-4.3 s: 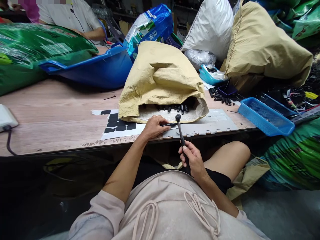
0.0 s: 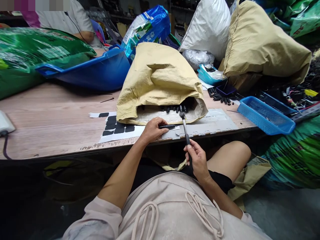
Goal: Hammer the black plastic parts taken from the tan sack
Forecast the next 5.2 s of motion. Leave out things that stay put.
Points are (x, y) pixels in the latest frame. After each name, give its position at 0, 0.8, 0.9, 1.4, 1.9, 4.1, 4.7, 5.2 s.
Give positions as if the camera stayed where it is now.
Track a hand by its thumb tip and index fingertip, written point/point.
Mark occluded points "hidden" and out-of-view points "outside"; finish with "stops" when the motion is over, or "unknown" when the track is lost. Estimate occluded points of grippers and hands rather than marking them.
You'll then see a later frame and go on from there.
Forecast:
black plastic part: (167, 127) (167, 153) hidden hidden hidden hidden hidden hidden
black plastic part: hidden hidden hidden hidden (167, 109) (170, 126) hidden hidden
left hand: (167, 129)/(166, 127) (172, 153)/(171, 153) (174, 153)/(173, 154) (180, 163)/(180, 163) (169, 112)/(165, 113) (168, 129)/(167, 127) (176, 158)/(179, 154) (168, 115)/(164, 115)

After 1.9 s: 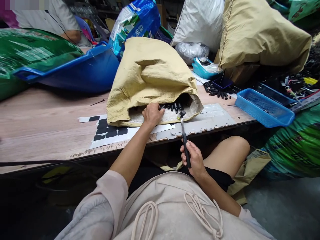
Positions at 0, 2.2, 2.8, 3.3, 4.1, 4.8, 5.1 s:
small hammer with black handle: (185, 138) hidden (187, 133) (187, 133) (186, 133) (183, 140) (175, 140)
black plastic part: (162, 107) (165, 126) hidden hidden hidden hidden hidden
left hand: (164, 110)/(160, 111) (163, 128)/(162, 127) (175, 156)/(177, 152) (162, 114)/(158, 114) (162, 128)/(160, 126) (161, 128)/(162, 125) (161, 128)/(163, 125)

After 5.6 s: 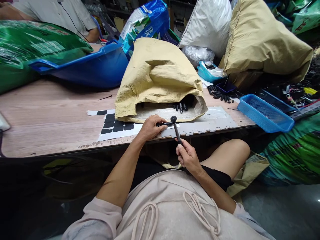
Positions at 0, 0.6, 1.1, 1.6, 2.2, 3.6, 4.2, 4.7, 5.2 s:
small hammer with black handle: (178, 138) (188, 137) (189, 137) (188, 137) (187, 137) (187, 135) (177, 138) (183, 136) (188, 134)
black plastic part: (165, 123) (165, 124) (175, 143) hidden hidden hidden hidden hidden hidden
black plastic part: hidden hidden hidden hidden (172, 106) (169, 125) (166, 124) (167, 124) (169, 125)
left hand: (165, 126)/(167, 124) (165, 126)/(166, 124) (172, 144)/(174, 141) unknown
right hand: (175, 145)/(172, 140) (184, 140)/(187, 128) (186, 140)/(188, 130) (186, 140)/(187, 131) (185, 141)/(186, 132) (187, 144)/(184, 131) (178, 150)/(177, 136) unknown

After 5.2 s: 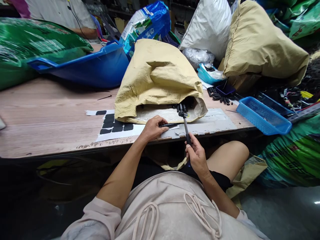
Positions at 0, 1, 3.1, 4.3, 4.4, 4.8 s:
black plastic part: (169, 125) (179, 152) hidden hidden hidden hidden
black plastic part: hidden hidden hidden (162, 120) (164, 124) (166, 127)
left hand: (167, 128)/(167, 125) (175, 154)/(176, 153) (175, 104)/(171, 106) (161, 122)/(160, 121) (163, 126)/(163, 125) (167, 129)/(166, 127)

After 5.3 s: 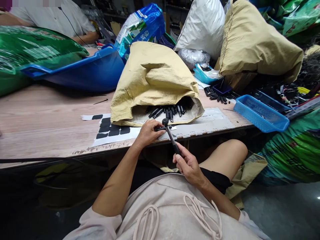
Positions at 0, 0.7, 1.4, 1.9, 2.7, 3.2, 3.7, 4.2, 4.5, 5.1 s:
small hammer with black handle: (173, 143) (177, 140) (182, 142) (183, 142) (182, 142) (182, 142) (182, 143) (183, 141) (178, 142) (176, 141)
black plastic part: (161, 128) (163, 128) (163, 129) (164, 153) hidden hidden hidden hidden hidden hidden
black plastic part: (154, 113) (154, 113) (154, 113) (154, 113) (154, 113) (153, 112) (166, 129) (165, 128) stops
left hand: (164, 130)/(163, 129) (164, 130)/(163, 129) (165, 131)/(163, 130) (169, 154)/(168, 152) (173, 148)/(171, 150) (152, 114)/(151, 113) (166, 130)/(166, 128) stops
right hand: (175, 155)/(172, 141) (177, 152)/(176, 139) (180, 147)/(180, 139) (182, 148)/(180, 144) (182, 148)/(179, 144) (182, 148)/(179, 144) (182, 148)/(179, 144) (183, 148)/(179, 144) (179, 151)/(175, 146) (177, 153)/(174, 146)

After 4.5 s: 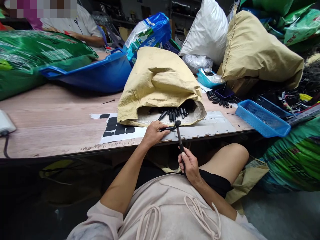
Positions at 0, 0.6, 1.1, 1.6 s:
small hammer with black handle: (181, 143) (178, 142) (187, 145) (187, 144)
right hand: (181, 152)/(177, 147) (179, 154)/(176, 147) (185, 149)/(182, 145) (187, 148)/(182, 145)

